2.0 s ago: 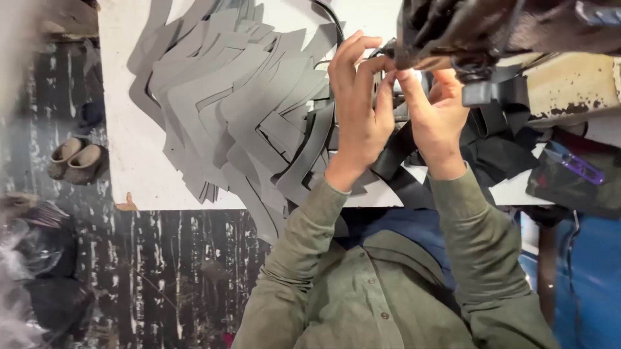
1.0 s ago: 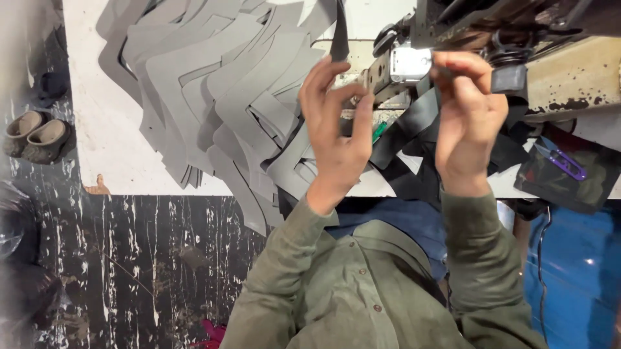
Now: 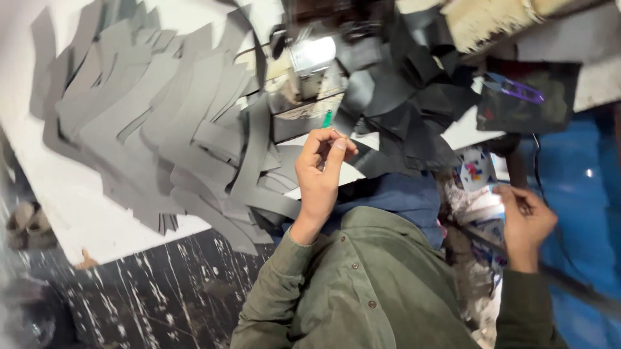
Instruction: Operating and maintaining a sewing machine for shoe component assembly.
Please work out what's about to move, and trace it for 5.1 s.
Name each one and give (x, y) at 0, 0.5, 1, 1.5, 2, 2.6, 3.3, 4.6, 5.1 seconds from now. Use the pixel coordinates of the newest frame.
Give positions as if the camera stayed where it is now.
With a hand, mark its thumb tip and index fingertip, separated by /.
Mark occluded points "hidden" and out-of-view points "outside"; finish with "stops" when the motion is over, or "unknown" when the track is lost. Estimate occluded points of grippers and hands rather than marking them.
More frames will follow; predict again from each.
left hand: (342, 142)/(342, 140) (377, 131)/(379, 128) (365, 118)/(367, 113) (388, 123)/(389, 117) (387, 125)/(388, 121) (394, 162)/(397, 154) (377, 176)/(383, 162) (293, 160)/(329, 153) (251, 169)/(224, 152)
right hand: (505, 190)/(503, 190) (446, 172)/(454, 163) (389, 133)/(409, 138) (401, 145)/(419, 142) (440, 156)/(450, 157) (436, 166)/(439, 161) (474, 221)/(478, 220) (478, 130)/(471, 135) (471, 124)/(465, 127)

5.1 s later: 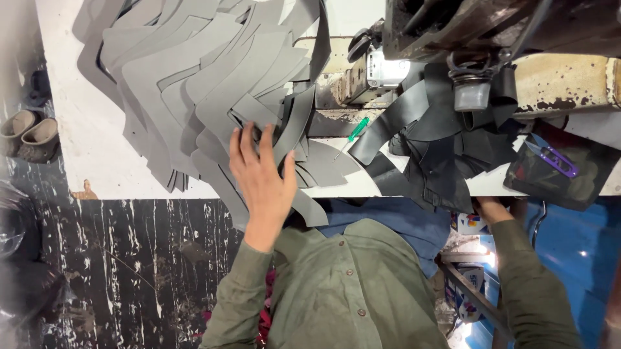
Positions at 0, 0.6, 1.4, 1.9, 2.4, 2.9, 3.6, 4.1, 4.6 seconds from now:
left hand: (291, 153)/(272, 127) (288, 147)/(265, 120) (388, 180)/(400, 165) (309, 159)/(314, 150) (311, 159)/(316, 150) (312, 159)/(317, 150) (310, 159)/(316, 151) (310, 158)/(314, 150) (229, 164)/(237, 157)
right hand: (477, 180)/(469, 180) (480, 184)/(483, 173) (423, 200)/(405, 185) (372, 99)/(385, 70) (390, 82)/(394, 62) (379, 99)/(396, 79) (387, 82)/(394, 74) (372, 126)/(391, 108) (258, 157)/(241, 108)

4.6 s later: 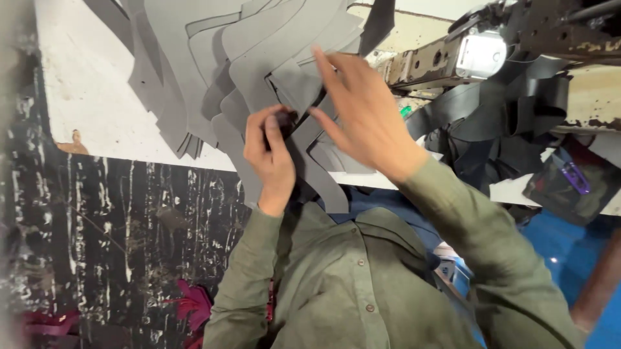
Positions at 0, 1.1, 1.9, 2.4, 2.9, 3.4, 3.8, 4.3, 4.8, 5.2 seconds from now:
small clear needle packet with purple print: hidden (363, 127) (391, 147) (401, 149) (419, 155) (419, 148) (429, 155) (422, 161) (390, 131) (389, 130)
left hand: (271, 117)/(279, 110) (338, 139)/(359, 127) (378, 156)/(379, 156) (385, 159)/(386, 157) (402, 162)/(413, 128) (416, 167)/(414, 160) (417, 169)/(425, 162) (415, 174)/(421, 164) (390, 150)/(394, 139) (393, 148)/(395, 135)
right hand: (314, 115)/(318, 49) (379, 141)/(373, 136) (404, 158)/(399, 151) (411, 164)/(419, 140) (428, 159)/(433, 129) (441, 143)/(431, 142) (437, 150)/(434, 155) (429, 163)/(434, 147) (402, 157)/(408, 158) (405, 154)/(407, 150)

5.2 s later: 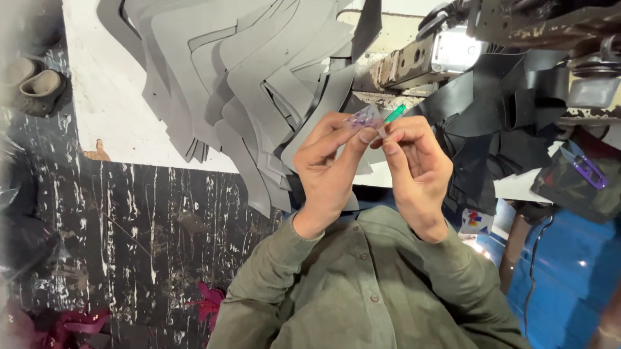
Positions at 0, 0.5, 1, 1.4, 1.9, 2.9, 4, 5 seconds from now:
small clear needle packet with purple print: (365, 118) (371, 121) (396, 130) (432, 144) hidden hidden hidden hidden
sewing machine needle: (380, 136) (376, 141) hidden hidden hidden hidden (460, 81) (489, 105)
left hand: (369, 135)/(370, 122) (371, 132)/(369, 120) (397, 148)/(396, 106) (415, 159)/(425, 147) (353, 120)/(355, 116) (436, 121)/(443, 72) (442, 86)/(435, 79) (451, 108)/(460, 107)
right hand: (385, 142)/(387, 138) (380, 146)/(385, 141) (411, 157)/(413, 159) (421, 162)/(426, 155) (565, 227)/(566, 222) (446, 122)/(434, 119) (476, 81)/(484, 83) (503, 98)/(500, 111)

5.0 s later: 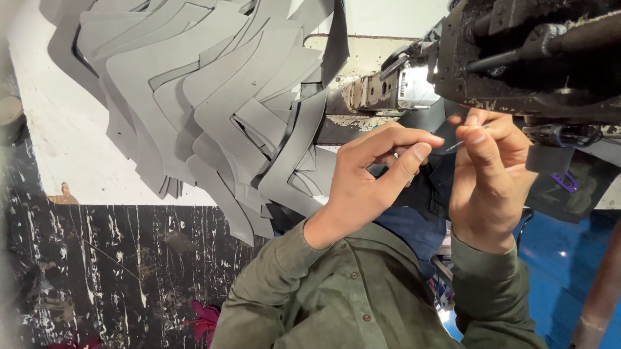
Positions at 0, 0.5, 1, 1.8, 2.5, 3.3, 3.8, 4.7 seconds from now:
sewing machine needle: (462, 142) (447, 142) (432, 121) (409, 88) (410, 89) (411, 83) hidden hidden
left hand: (423, 151)/(432, 148) (435, 155)/(430, 141) (402, 126)/(391, 128) (399, 103)/(387, 105) (407, 100)/(394, 103) (410, 90)/(395, 102) (409, 88)/(396, 97) (415, 87)/(405, 83)
right hand: (475, 136)/(473, 148) (457, 136)/(455, 144) (436, 111)/(448, 94) (438, 93)/(446, 77) (436, 101)/(465, 74) (423, 87)/(452, 70) (425, 84)/(457, 70) (416, 141)/(431, 120)

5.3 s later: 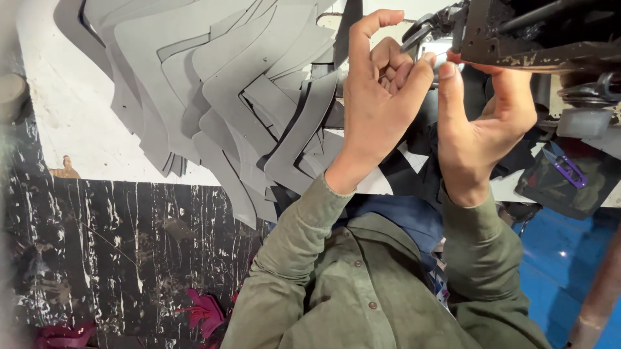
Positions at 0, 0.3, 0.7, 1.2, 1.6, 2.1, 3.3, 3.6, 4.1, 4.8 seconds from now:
small green-handled screwdriver: hidden hidden hidden hidden hidden (382, 124) (382, 124) (382, 124) (382, 124) (371, 120)
left hand: (429, 63)/(400, 28) (430, 62)/(403, 30) (427, 57)/(402, 25) (427, 58)/(409, 24) (431, 57)/(412, 21) (350, 108)/(357, 99) (352, 138)/(352, 130) (349, 136)/(348, 127) (360, 124)/(355, 123) (370, 129)/(358, 127)
right hand: (447, 69)/(464, 58) (440, 64)/(478, 48) (438, 59)/(507, 37) (440, 64)/(502, 46) (448, 60)/(509, 32) (463, 107)/(485, 95) (434, 55)/(446, 55) (436, 56)/(447, 54) (507, 89)/(496, 88) (431, 52)/(444, 55)

